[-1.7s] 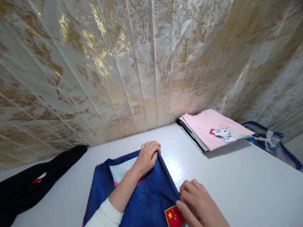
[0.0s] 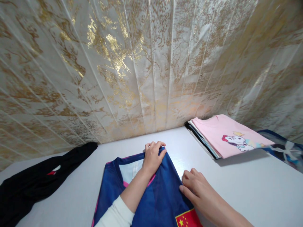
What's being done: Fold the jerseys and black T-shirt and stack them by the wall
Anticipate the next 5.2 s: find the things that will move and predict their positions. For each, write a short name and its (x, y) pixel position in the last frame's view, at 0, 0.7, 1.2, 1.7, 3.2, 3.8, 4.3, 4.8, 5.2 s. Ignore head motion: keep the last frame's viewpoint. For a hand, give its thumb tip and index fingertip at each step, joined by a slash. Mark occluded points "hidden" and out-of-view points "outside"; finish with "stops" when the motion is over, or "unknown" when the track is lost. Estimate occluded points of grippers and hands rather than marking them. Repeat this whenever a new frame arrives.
blue jersey with pink collar: (147, 199) (147, 198) (146, 199) (148, 199) (144, 205) (144, 203) (139, 217) stops
left hand: (165, 150)/(166, 147) (163, 146)/(165, 146) (164, 148)/(163, 146) (164, 151)/(165, 149) (138, 205)/(128, 178) outside outside outside outside
right hand: (178, 185)/(184, 198) (168, 163)/(175, 173) (165, 157)/(173, 164) (175, 169)/(170, 159) (153, 185)/(156, 164) (150, 187)/(154, 167) outside (97, 224)/outside (100, 223)/outside

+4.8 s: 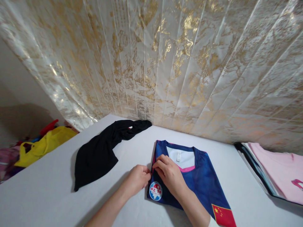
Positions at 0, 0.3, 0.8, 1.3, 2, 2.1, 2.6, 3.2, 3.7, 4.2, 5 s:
right hand: (157, 167)/(154, 169) (157, 168)/(153, 167) (161, 166)/(155, 164) (165, 158)/(162, 156) (188, 163)/(183, 160) (196, 170)/(191, 165) (203, 180)/(199, 168) (225, 181)/(224, 187) (215, 185)/(227, 196) (215, 185)/(226, 196) (214, 183)/(219, 186)

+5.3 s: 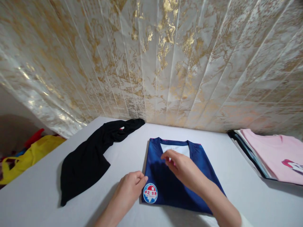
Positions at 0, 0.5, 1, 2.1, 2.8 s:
left hand: (148, 177)/(144, 188) (148, 179)/(142, 190) (146, 188)/(138, 200) (172, 180)/(166, 159) (165, 155)/(160, 142)
right hand: (169, 160)/(162, 160) (150, 147)/(147, 151) (152, 143)/(147, 141) (183, 168)/(189, 155) (188, 160)/(196, 150)

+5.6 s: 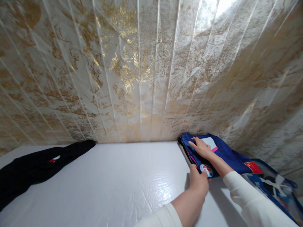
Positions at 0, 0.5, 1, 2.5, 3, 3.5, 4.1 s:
blue jersey with pink collar: (221, 156) (219, 157) (218, 156) (211, 174) stops
black T-shirt with elephant print: (36, 167) (36, 167) (36, 167) outside outside (122, 214) (118, 221)
left hand: (205, 172)/(202, 167) (206, 171)/(200, 165) (199, 172)/(192, 163) outside outside unknown
right hand: (190, 143)/(193, 139) (194, 148)/(188, 143) (191, 145)/(188, 144) (108, 221)/(106, 204) (117, 214)/(117, 197) (144, 187)/(145, 178) (143, 187)/(142, 178)

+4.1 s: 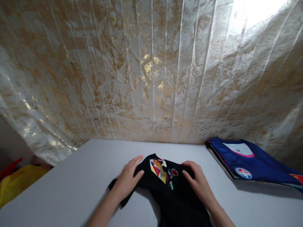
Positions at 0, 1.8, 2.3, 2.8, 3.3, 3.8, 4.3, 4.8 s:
black T-shirt with elephant print: (170, 190) (178, 182) (185, 165) (164, 177) (158, 197) (161, 188) (159, 191) (157, 191)
left hand: (139, 173)/(143, 162) (127, 147)/(126, 147) (108, 105)/(109, 106) (108, 76)/(104, 78) (143, 166)/(144, 158) (145, 161)/(145, 153) (136, 198)/(139, 181) (130, 192)/(134, 176)

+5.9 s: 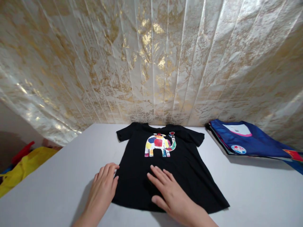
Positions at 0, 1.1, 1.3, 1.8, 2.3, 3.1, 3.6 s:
left hand: (115, 174)/(120, 170) (210, 208)/(205, 199) (210, 206)/(206, 199) (209, 204)/(205, 199) (213, 211)/(212, 210) (189, 213)/(193, 187) (179, 197)/(187, 178)
right hand: (155, 197)/(149, 175) (236, 208)/(216, 192) (229, 196)/(220, 193) (239, 202)/(219, 190) (233, 198)/(230, 198) (195, 145)/(198, 149) (196, 147)/(194, 141)

